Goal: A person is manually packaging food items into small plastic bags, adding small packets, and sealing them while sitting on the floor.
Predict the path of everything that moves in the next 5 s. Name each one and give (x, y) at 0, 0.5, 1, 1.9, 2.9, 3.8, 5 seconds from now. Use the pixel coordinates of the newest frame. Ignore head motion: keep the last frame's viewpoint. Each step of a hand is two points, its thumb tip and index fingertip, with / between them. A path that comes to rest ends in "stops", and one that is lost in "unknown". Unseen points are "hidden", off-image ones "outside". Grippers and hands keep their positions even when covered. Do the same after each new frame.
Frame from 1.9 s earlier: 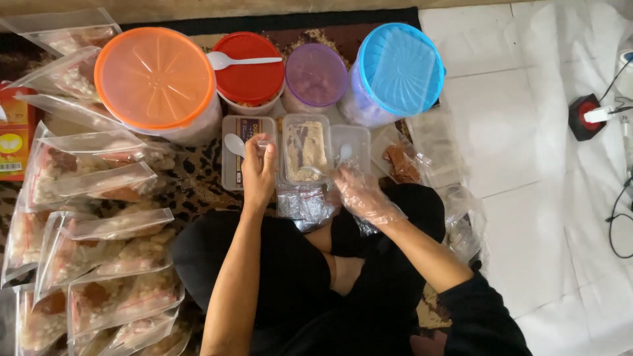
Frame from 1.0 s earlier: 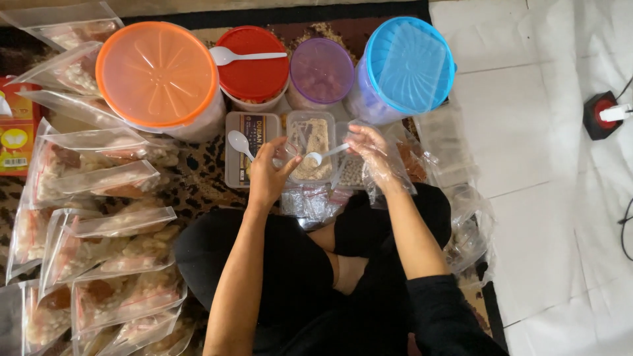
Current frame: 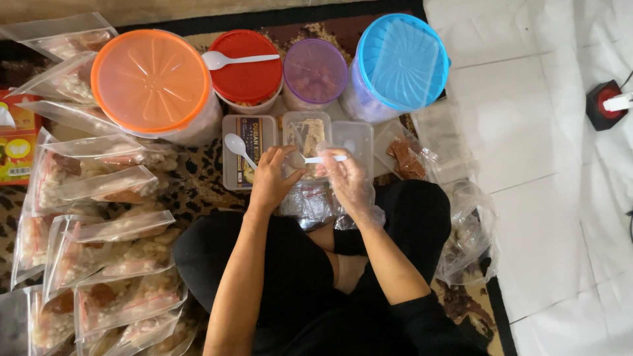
white plastic spoon: (316, 159) (336, 146) (322, 157) (344, 146) (319, 162) (331, 151) (325, 159)
small clear zip bag: (293, 162) (280, 156) (279, 152) (290, 160) (272, 149) (294, 159) (281, 157)
left hand: (304, 172)/(294, 150) (296, 158)/(282, 145) (289, 154)/(279, 139) (305, 172)/(295, 149) (276, 147)/(273, 135) (305, 170)/(296, 145) (292, 160)/(283, 165)
right hand: (324, 158)/(320, 153) (367, 140)/(355, 139) (339, 145)/(334, 149) (374, 137)/(363, 139) (334, 149)/(329, 153) (355, 141)/(344, 141) (361, 172)/(373, 177)

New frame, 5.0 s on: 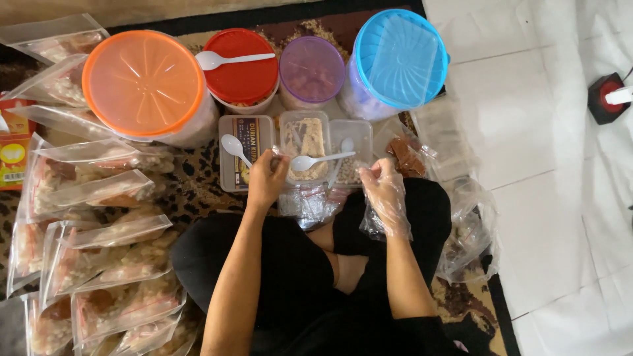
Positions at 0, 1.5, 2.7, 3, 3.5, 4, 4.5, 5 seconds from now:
white plastic spoon: (319, 159) (319, 159) (315, 158) (314, 158) (341, 143) (324, 143) (311, 155) (330, 154)
small clear zip bag: (278, 157) (305, 173) (267, 148) (267, 148) (285, 155) (288, 157) (266, 147) (282, 154)
left hand: (289, 160)/(281, 165) (324, 188)/(316, 159) (257, 143)/(263, 133) (269, 146)/(268, 137) (300, 161)/(286, 142) (304, 164)/(288, 144) (268, 145)/(265, 136) (302, 161)/(283, 142)
right hand: (359, 171)/(372, 176) (308, 172)/(312, 177) (331, 145)/(329, 154) (327, 139)/(320, 146) (373, 132)/(360, 134) (345, 135)/(335, 138) (332, 151)/(326, 151) (359, 147)/(350, 147)

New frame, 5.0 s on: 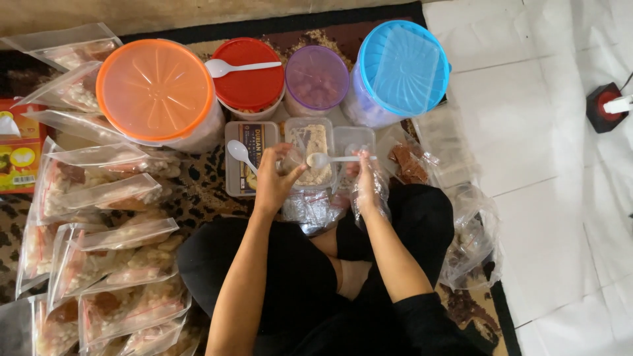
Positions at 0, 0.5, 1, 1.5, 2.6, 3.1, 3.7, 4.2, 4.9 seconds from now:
white plastic spoon: (334, 159) (321, 163) (334, 152) (322, 166) (347, 153) (328, 168) stops
small clear zip bag: (288, 159) (300, 164) (274, 153) (287, 154) (288, 156) (288, 159) (296, 165) (304, 170) (303, 168)
left hand: (307, 166)/(289, 147) (313, 173)/(301, 152) (281, 152)/(272, 141) (301, 160)/(286, 141) (299, 160)/(287, 143) (299, 162)/(284, 148) (295, 163)/(294, 161) (301, 169)/(298, 169) (298, 172)/(295, 168)
right hand: (363, 153)/(354, 153) (335, 158)/(329, 157) (359, 149)/(351, 148) (340, 156)/(332, 158) (389, 150)/(374, 149) (354, 187)/(366, 159) (322, 177)/(332, 178) (310, 166)/(320, 167) (298, 166)/(309, 152)

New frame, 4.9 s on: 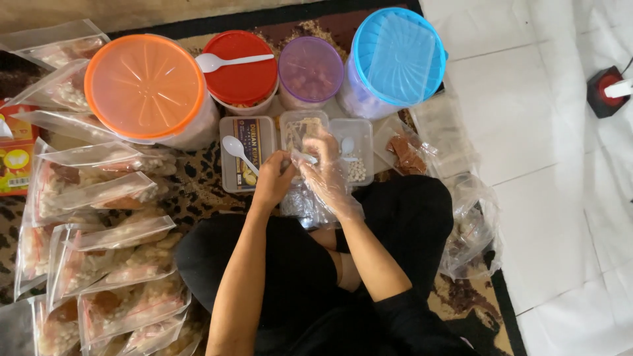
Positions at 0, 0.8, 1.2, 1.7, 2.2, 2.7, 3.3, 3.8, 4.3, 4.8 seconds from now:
left hand: (294, 166)/(291, 162) (308, 166)/(305, 155) (306, 165)/(303, 162) (303, 163)/(299, 153) (308, 168)/(303, 154) (309, 170)/(306, 156) (302, 158)/(302, 156) (304, 162)/(301, 159) (303, 163)/(298, 163) (308, 168)/(302, 162)
right hand: (294, 160)/(304, 145) (308, 155)/(311, 155) (314, 154)/(317, 152) (298, 168)/(307, 153) (301, 162)/(313, 143) (310, 154)/(317, 144) (305, 160)/(310, 158) (303, 159)/(307, 156) (303, 158)/(309, 158) (302, 155)/(309, 143)

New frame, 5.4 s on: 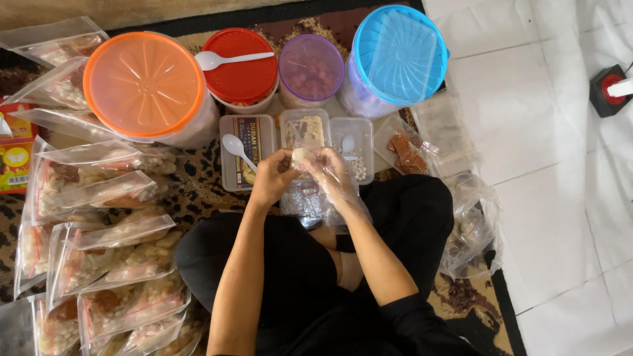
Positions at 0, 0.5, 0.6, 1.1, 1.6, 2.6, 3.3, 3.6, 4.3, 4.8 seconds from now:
small clear zip bag: (304, 157) (302, 152) (306, 151) (377, 50) (372, 48) stops
small clear zip bag: hidden hidden hidden hidden hidden hidden hidden (318, 198) (342, 205) (352, 243)
left hand: (308, 169)/(303, 158) (295, 156)/(295, 157) (295, 155)/(297, 149) (280, 146)/(287, 143) (280, 142)/(286, 140) (232, 141)/(241, 135) (236, 141)/(244, 134) (236, 140)/(246, 134) (304, 186)/(307, 184) (332, 249)/(335, 243)
right hand: (301, 162)/(308, 162) (303, 164)/(310, 164) (305, 163)/(312, 166) (381, 52)/(394, 40) (391, 118)/(401, 84) (319, 179)/(315, 168) (320, 205)/(313, 195) (319, 207)/(318, 203) (350, 200)/(359, 199) (365, 232)/(371, 232)

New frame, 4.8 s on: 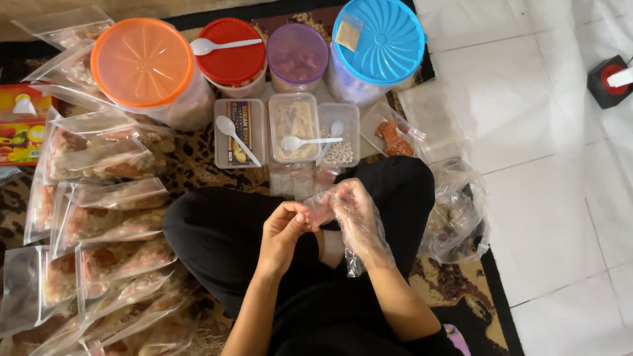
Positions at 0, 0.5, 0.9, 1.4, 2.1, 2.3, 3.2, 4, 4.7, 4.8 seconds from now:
small clear zip bag: (320, 208) (319, 216) (297, 213) (302, 219) (311, 225) (318, 226) (318, 219) (249, 132) (256, 124) (260, 125)
left hand: (302, 213)/(306, 209) (310, 221)/(311, 218) (313, 224)/(312, 222) (315, 228)/(314, 232) (325, 241)/(317, 213) (330, 245)/(326, 219) (325, 231)/(321, 207) (257, 136)/(247, 120) (255, 126)/(255, 115) (257, 126)/(257, 116)
right hand: (331, 195)/(338, 196) (333, 213)/(326, 209) (306, 232)/(308, 222) (319, 217)/(319, 217) (324, 228)/(330, 213) (316, 228)/(323, 206) (318, 212)/(325, 197) (329, 126)/(329, 120) (348, 123)/(350, 116) (360, 128)/(365, 123)

